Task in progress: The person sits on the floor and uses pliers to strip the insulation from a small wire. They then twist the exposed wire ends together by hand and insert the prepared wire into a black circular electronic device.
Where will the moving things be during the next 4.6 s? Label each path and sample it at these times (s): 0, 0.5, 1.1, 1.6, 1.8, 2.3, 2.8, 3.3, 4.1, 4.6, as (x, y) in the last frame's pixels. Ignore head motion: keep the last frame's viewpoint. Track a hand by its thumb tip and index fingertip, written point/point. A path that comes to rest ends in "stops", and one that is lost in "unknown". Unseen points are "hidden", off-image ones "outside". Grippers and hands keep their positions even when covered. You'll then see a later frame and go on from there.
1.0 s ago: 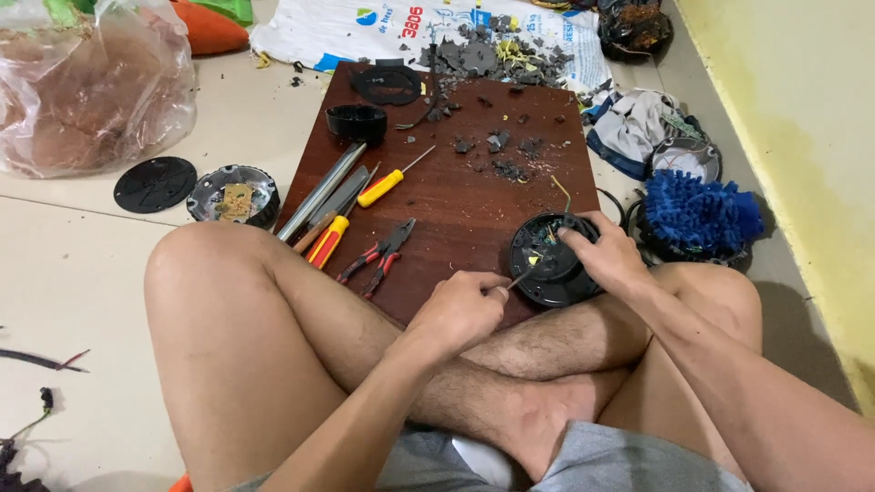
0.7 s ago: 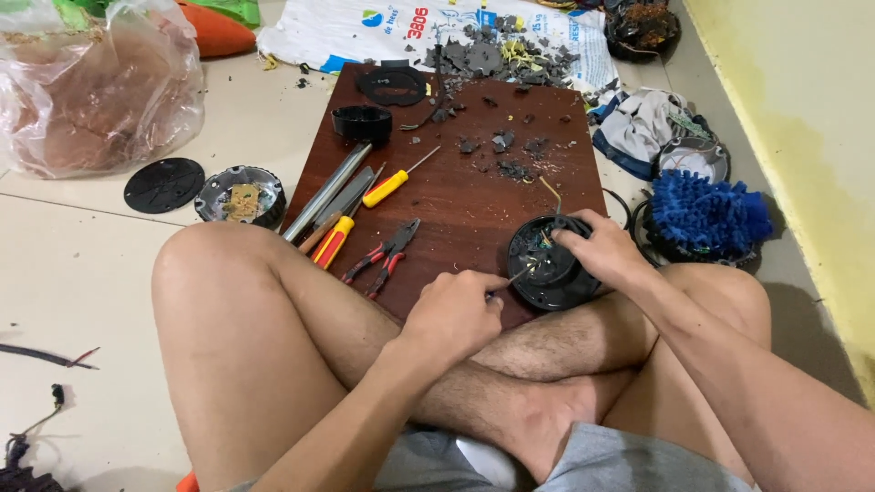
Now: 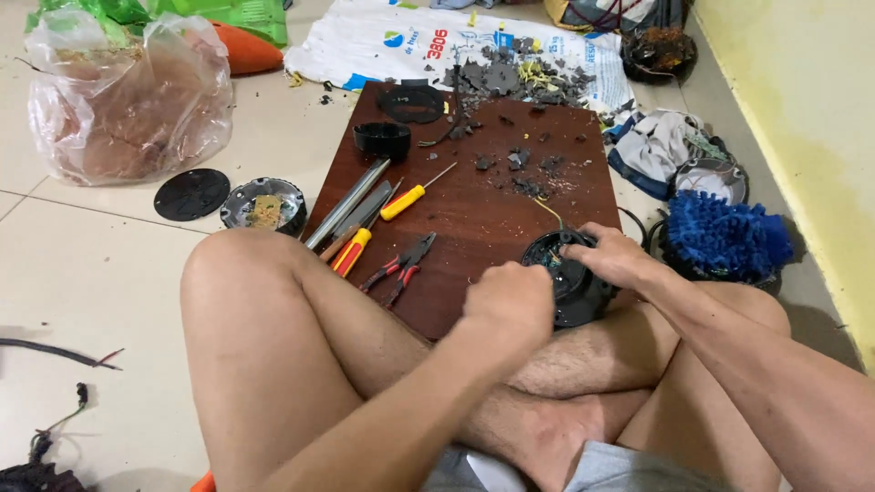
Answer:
thin metal hand tool: hidden hidden (531, 291) (534, 285) (535, 286) (535, 297) (535, 306) (524, 290) (524, 279) (524, 272)
left hand: (529, 305)/(531, 304) (597, 335)/(590, 337) (511, 306)/(518, 306) (505, 301)/(506, 304) (507, 311)/(508, 307) (503, 284)/(509, 269) (518, 345)/(536, 335) (506, 310)/(513, 298) (576, 321)/(580, 323) (512, 295)/(520, 282)
right hand: (563, 248)/(575, 233) (574, 245)/(596, 234) (568, 249)/(584, 237) (567, 250)/(582, 238) (571, 250)/(584, 237) (561, 252)/(573, 239) (565, 248)/(583, 239) (569, 249)/(594, 235) (575, 251)/(600, 241) (583, 248)/(599, 251)

